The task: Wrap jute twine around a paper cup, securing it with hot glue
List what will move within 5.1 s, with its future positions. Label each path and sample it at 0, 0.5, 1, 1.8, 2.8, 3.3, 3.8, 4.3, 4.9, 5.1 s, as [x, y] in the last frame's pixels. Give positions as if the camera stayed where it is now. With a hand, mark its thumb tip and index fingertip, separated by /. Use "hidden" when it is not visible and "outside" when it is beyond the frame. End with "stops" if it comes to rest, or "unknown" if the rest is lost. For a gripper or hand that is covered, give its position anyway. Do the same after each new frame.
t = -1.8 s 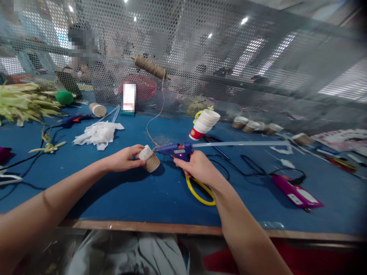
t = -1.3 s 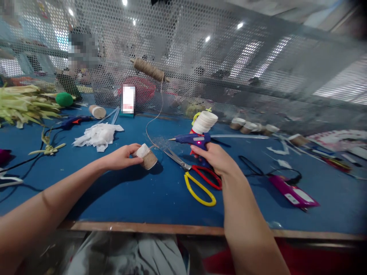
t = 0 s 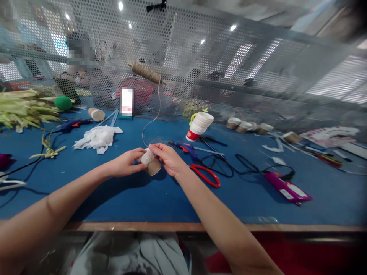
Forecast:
jute twine strand: [146, 126] [146, 124] [154, 126] [152, 124] [152, 125] [151, 126] [151, 125] [156, 126] stops
left hand: [147, 166]/[148, 166] [147, 171]/[152, 169] [150, 167]/[152, 164] [151, 166]/[153, 166] [151, 167]/[154, 165] [152, 172]/[154, 160] [153, 167]/[153, 163] [155, 171]/[153, 168] [154, 173]/[152, 168] [156, 171]/[154, 166]
right hand: [150, 145]/[151, 149] [151, 144]/[150, 149] [160, 142]/[160, 148] [160, 143]/[160, 151] [159, 143]/[161, 152] [158, 144]/[160, 153] [158, 144]/[161, 153] [156, 147]/[158, 153] stops

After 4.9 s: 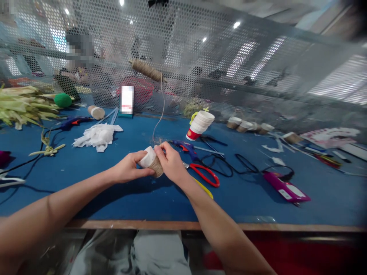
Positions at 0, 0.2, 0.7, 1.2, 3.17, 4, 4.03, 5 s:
twine-wrapped paper cup: [152, 161] [152, 159] [148, 161] [153, 162] [149, 153] [147, 154] [147, 154] hidden
blue hot glue gun: [186, 148] [186, 148] [186, 148] [186, 148] [176, 150] [174, 156] stops
jute twine strand: [157, 125] [156, 124] [148, 122] [146, 126] stops
left hand: [154, 172]/[152, 167] [155, 170]/[153, 165] [152, 166]/[152, 165] [152, 167]/[153, 167] [146, 158]/[145, 158] stops
right hand: [156, 147]/[158, 154] [155, 148]/[157, 154] [150, 151]/[153, 156] [155, 147]/[148, 151] [171, 159]/[175, 165] [168, 162]/[169, 164] [168, 162]/[168, 164] [169, 161]/[173, 166]

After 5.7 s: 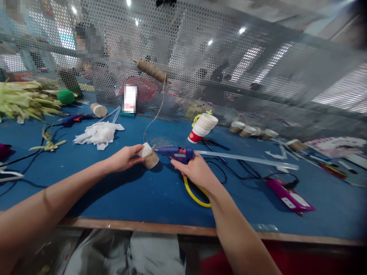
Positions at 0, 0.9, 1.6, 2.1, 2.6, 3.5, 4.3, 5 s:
blue hot glue gun: [180, 154] [180, 154] [176, 157] [180, 154] [180, 153] [180, 154] [184, 148] [186, 147]
right hand: [173, 160]/[177, 166] [171, 161]/[178, 169] [170, 165]/[172, 169] [173, 160]/[178, 169] [172, 160]/[178, 169] [172, 161]/[177, 166] [177, 156]/[180, 159] [184, 144]/[187, 153]

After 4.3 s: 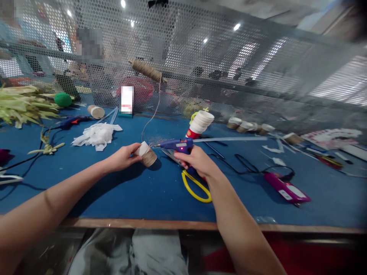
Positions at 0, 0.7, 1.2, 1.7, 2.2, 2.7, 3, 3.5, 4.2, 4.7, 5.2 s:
twine-wrapped paper cup: [147, 154] [148, 156] [150, 156] [153, 159] [154, 160] [155, 159] [156, 159] [156, 159] [150, 162] stops
left hand: [143, 158]/[144, 152] [143, 160]/[139, 159] [144, 162]/[143, 162] [148, 163]/[145, 161] [149, 163]/[147, 161] [148, 163]/[147, 161] [149, 163]/[147, 161] [149, 164]/[146, 162] [152, 168]/[150, 165] stops
right hand: [174, 154]/[178, 156] [181, 142]/[184, 150] [154, 144]/[152, 155] [160, 142]/[160, 142] [162, 144]/[163, 144] [161, 146]/[162, 146] [160, 146]/[161, 148] [160, 146]/[161, 152] [156, 151]/[156, 154] stops

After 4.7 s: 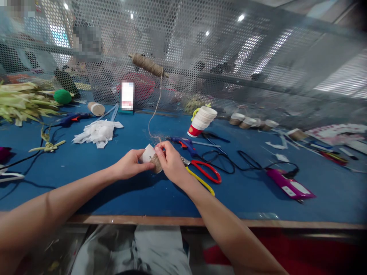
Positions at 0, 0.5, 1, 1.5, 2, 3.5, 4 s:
blue hot glue gun: [185, 144] [185, 144] [185, 144] [185, 143] [191, 131] [178, 152] [180, 151]
left hand: [155, 165]/[153, 163] [155, 166]/[153, 162] [154, 165]/[156, 162] [152, 161]/[153, 158] [149, 161]/[150, 160] stops
right hand: [158, 148]/[157, 150] [158, 148]/[158, 151] [156, 151]/[156, 153] [186, 145]/[190, 146] [185, 141]/[187, 140] [172, 159]/[173, 161] [172, 159]/[173, 161]

